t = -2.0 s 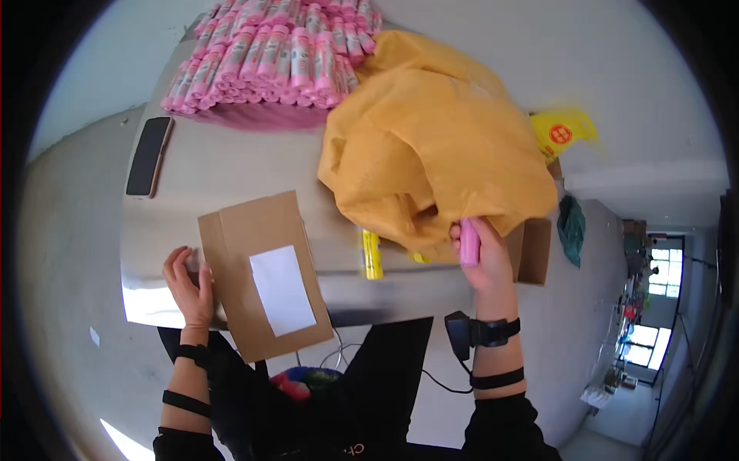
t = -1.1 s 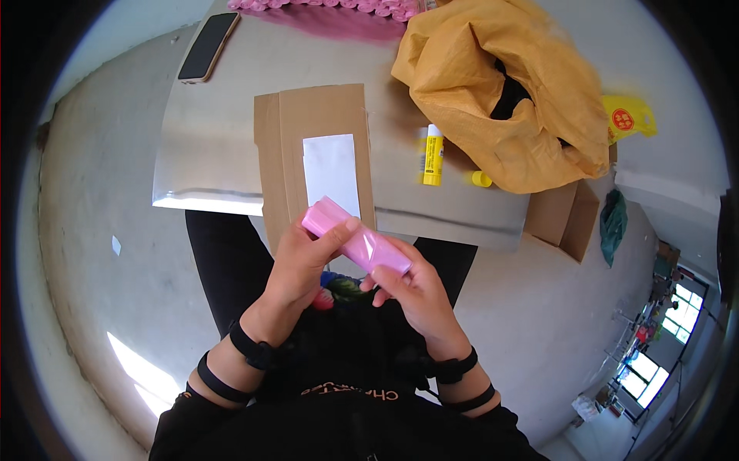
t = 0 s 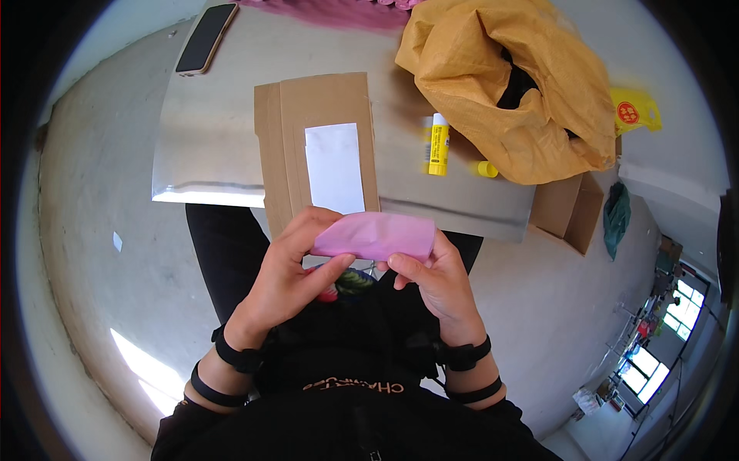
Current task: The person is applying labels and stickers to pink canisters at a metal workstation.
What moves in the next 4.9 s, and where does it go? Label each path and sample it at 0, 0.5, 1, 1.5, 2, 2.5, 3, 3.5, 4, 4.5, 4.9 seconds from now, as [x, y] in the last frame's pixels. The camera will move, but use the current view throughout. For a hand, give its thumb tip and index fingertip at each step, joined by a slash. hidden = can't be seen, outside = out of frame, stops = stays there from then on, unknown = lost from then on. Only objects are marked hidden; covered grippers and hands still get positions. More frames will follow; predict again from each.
pink plastic bag roll: [374, 239] [368, 245] [367, 246] [360, 246] [360, 243] [362, 209] [365, 242] [359, 259] stops
left hand: [350, 258]/[353, 238] [320, 226]/[320, 190] [330, 236]/[329, 238] [313, 221]/[319, 225] [353, 256]/[344, 237] [363, 252]/[359, 214] [338, 245]/[346, 224] [335, 239]/[351, 247] [329, 217]/[340, 217] [348, 253]/[357, 251] [350, 264]/[365, 254]
right hand: [392, 257]/[393, 225] [391, 253]/[383, 238] [391, 250]/[385, 238] [387, 251]/[380, 236] [388, 222]/[379, 221] [335, 257]/[373, 201] [392, 258]/[393, 206] [383, 273]/[380, 216] [377, 261]/[373, 229] [383, 253]/[377, 231] [392, 257]/[385, 246]

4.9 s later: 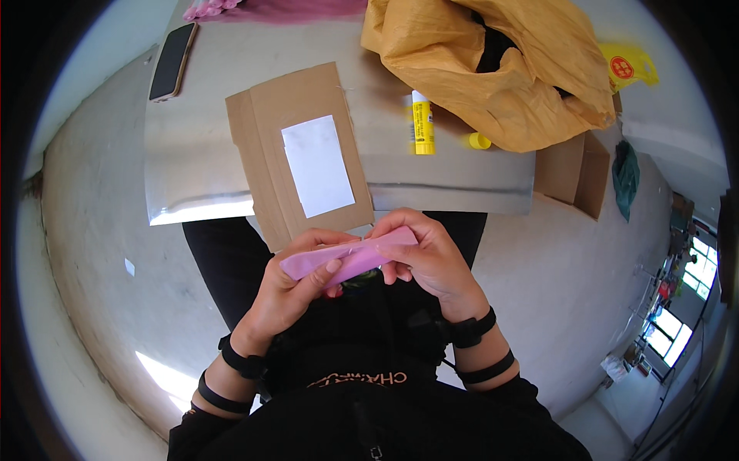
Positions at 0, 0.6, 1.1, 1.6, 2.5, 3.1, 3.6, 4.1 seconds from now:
pink plastic bag roll: [350, 256] [357, 257] [350, 248] [342, 243] [325, 193] stops
left hand: [337, 262]/[354, 248] [343, 276]/[356, 242] [324, 261]/[335, 239] [324, 258]/[324, 233] [308, 206]/[291, 181] [317, 214]/[331, 212] [322, 211]/[331, 210] [331, 213]/[315, 201]
right hand: [382, 247]/[374, 237] [390, 240]/[381, 235] [387, 249]/[377, 235] [372, 239]/[366, 225] [351, 194]/[348, 175] stops

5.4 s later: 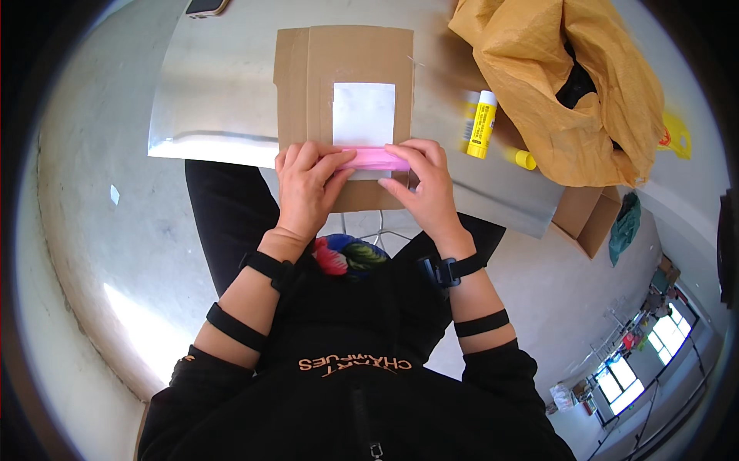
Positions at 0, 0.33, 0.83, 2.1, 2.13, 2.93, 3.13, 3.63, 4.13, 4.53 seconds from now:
pink plastic bag roll: [364, 159] [363, 155] [364, 151] [361, 143] [361, 143] [363, 141] [360, 169] [369, 208] [388, 244] [392, 243]
white-backed printed paper label: [363, 129] [363, 127] [364, 126] [361, 127] [361, 126] [364, 131] [360, 157] [372, 198] [385, 239] [391, 253]
left hand: [347, 171]/[351, 153] [348, 167]/[350, 146] [348, 160]/[349, 144] [351, 153]/[363, 134] [350, 152]/[362, 134] [338, 134]/[351, 141] [342, 150]/[355, 156] [358, 206]/[358, 190] [368, 244]/[365, 240] [369, 256]/[394, 226]
right hand: [387, 177]/[389, 150] [384, 170]/[388, 148] [375, 156]/[383, 146] [382, 147]/[384, 133] [372, 155]/[373, 138] [380, 152]/[382, 143] [386, 172]/[385, 162] [402, 229]/[410, 188] [408, 246]/[403, 228] [414, 242]/[407, 223]

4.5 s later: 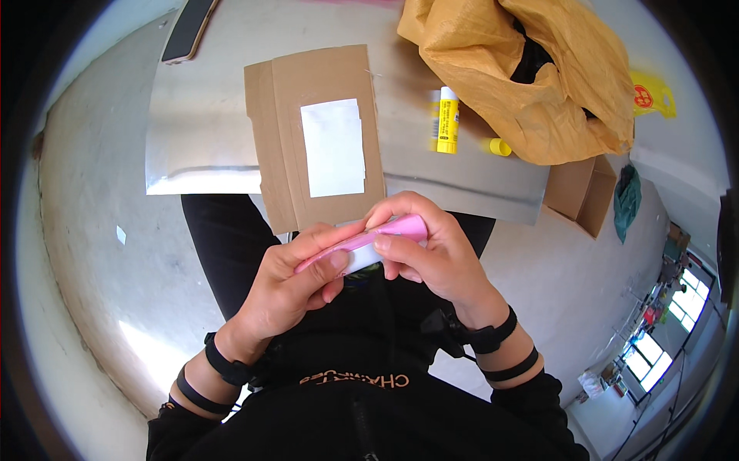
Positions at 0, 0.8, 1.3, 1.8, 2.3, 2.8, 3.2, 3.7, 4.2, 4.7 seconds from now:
pink plastic bag roll: [361, 244] [363, 232] [375, 236] [379, 233] [382, 220] [378, 210] [379, 204] [373, 221] [368, 215] [361, 219]
white-backed printed paper label: [359, 252] [352, 242] [364, 244] [375, 241] [381, 226] [377, 214] [377, 210] [370, 226] [366, 220] [361, 220]
left hand: [341, 258]/[364, 228] [332, 263]/[357, 222] [340, 259]/[365, 213] [353, 267]/[380, 223] [342, 256]/[373, 212] [344, 252]/[367, 202] [345, 243]/[370, 199] [362, 200]/[378, 233] [386, 239]/[373, 238] [378, 238]/[377, 236]
right hand: [381, 239]/[374, 223] [383, 224]/[370, 177] [397, 214]/[401, 165] [407, 210]/[385, 168] [415, 186]/[388, 162] [411, 167]/[382, 160] [381, 185]/[388, 146] [384, 193]/[379, 162] [370, 188]/[371, 152] [364, 188]/[360, 160]

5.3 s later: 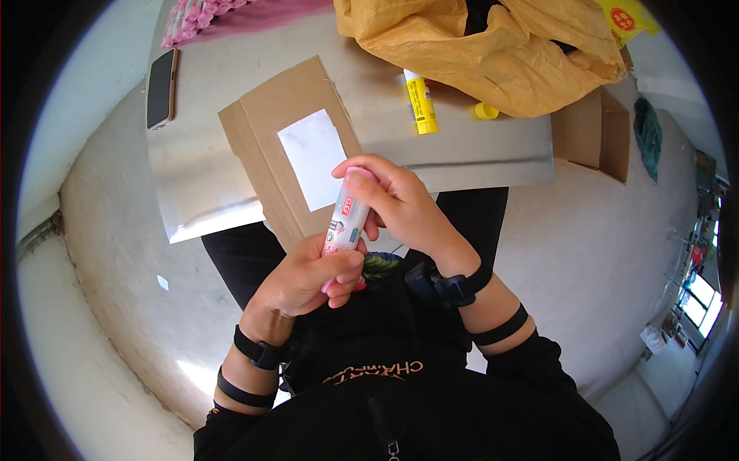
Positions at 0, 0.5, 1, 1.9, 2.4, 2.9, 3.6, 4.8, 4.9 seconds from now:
pink plastic bag roll: [346, 226] [353, 218] [344, 208] [335, 191] [336, 189] [322, 176] [314, 206] [319, 222] [320, 216]
white-backed printed paper label: [346, 226] [352, 219] [343, 208] [335, 191] [336, 189] [322, 176] [313, 211] [319, 222] [320, 216]
left hand: [358, 255]/[365, 253] [349, 252]/[339, 216] [325, 231]/[320, 208] [357, 224]/[318, 174] [359, 224]/[320, 167] [316, 194]/[308, 168] [315, 231]/[333, 211] [329, 251]/[345, 227] [328, 252]/[345, 221]
right hand: [349, 182]/[338, 177] [362, 178]/[363, 185] [357, 204]/[361, 193] [344, 183]/[352, 147] [340, 176]/[348, 140] [392, 170]/[409, 147] [308, 213]/[310, 171] [322, 170]/[316, 187] [346, 154]/[317, 180]

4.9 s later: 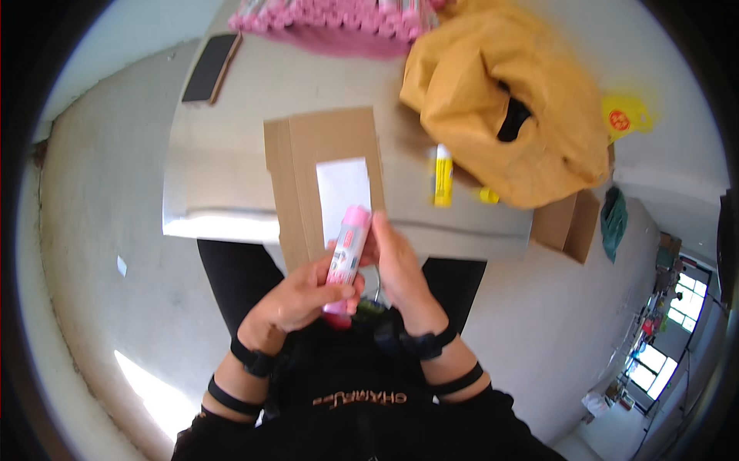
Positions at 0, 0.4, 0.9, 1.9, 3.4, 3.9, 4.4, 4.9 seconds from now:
pink plastic bag roll: [348, 258] [381, 153] outside outside stops
white-backed printed paper label: [348, 258] [381, 153] outside outside stops
left hand: [352, 290]/[365, 267] [281, 204]/[269, 191] [271, 190]/[258, 169] [269, 187]/[253, 168] [267, 200]/[250, 178] [267, 200]/[249, 179] [268, 196]/[251, 172] [263, 186]/[248, 166]
right hand: [383, 213]/[344, 225] [377, 145]/[368, 149] [389, 12]/[412, 2] unknown

